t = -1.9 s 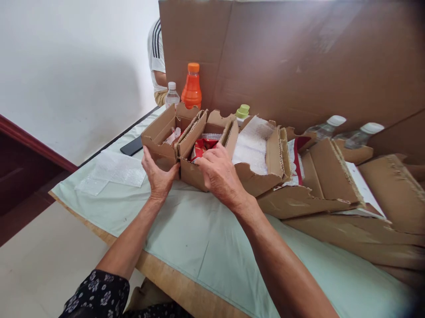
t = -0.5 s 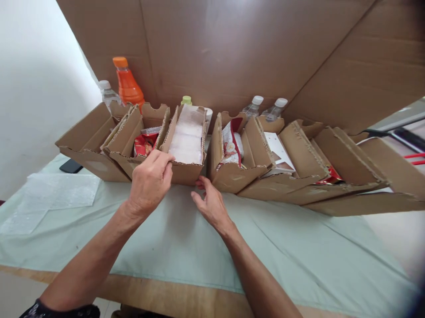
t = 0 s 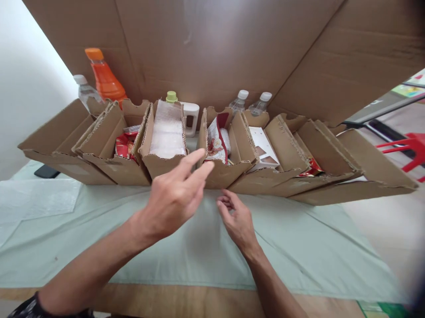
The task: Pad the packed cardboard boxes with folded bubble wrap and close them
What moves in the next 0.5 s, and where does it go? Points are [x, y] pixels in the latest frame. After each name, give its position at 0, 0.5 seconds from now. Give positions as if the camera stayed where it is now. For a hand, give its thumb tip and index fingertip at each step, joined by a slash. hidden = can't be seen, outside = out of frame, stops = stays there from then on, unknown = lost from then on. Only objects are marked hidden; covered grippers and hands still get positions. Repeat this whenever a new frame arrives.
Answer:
open cardboard box with red and white pouch: [224, 150] [210, 151]
left hand: [196, 175]/[210, 159] [191, 167]/[197, 165]
right hand: [217, 201]/[217, 190] [212, 198]/[215, 181]

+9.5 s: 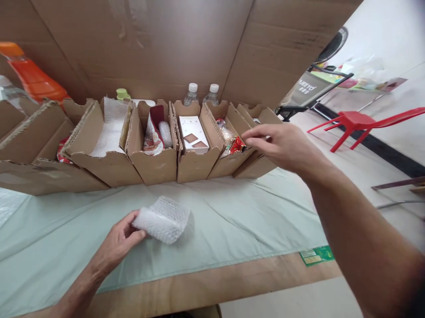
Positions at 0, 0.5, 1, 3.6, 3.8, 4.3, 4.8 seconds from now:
bubble wrap piece: [163, 220] [166, 219] [149, 214] [101, 288] [84, 310] [107, 297] hidden
bubble wrap piece: [226, 133] [232, 155] [242, 185] [135, 224] [129, 213] [142, 206] hidden
bubble wrap piece: hidden hidden hidden hidden [115, 254] [136, 249] hidden
left hand: [145, 227]/[148, 212] [160, 219]/[157, 205] [138, 228]/[133, 226] [116, 239]/[118, 207] [106, 253]/[101, 223] [128, 244]/[136, 229] unknown

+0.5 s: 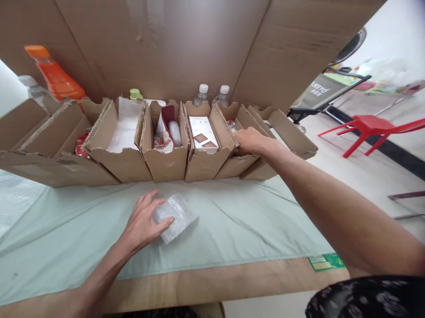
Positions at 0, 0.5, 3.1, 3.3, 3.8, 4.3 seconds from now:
bubble wrap piece: [174, 217] [160, 211] [114, 278] [101, 295] [119, 287] hidden
bubble wrap piece: [244, 156] [253, 186] [145, 220] [141, 208] [152, 203] hidden
bubble wrap piece: hidden hidden hidden [128, 246] [146, 244] hidden
left hand: [168, 217]/[166, 203] [150, 223]/[145, 221] [127, 233]/[130, 202] [119, 245]/[117, 216] [138, 238]/[146, 224] unknown

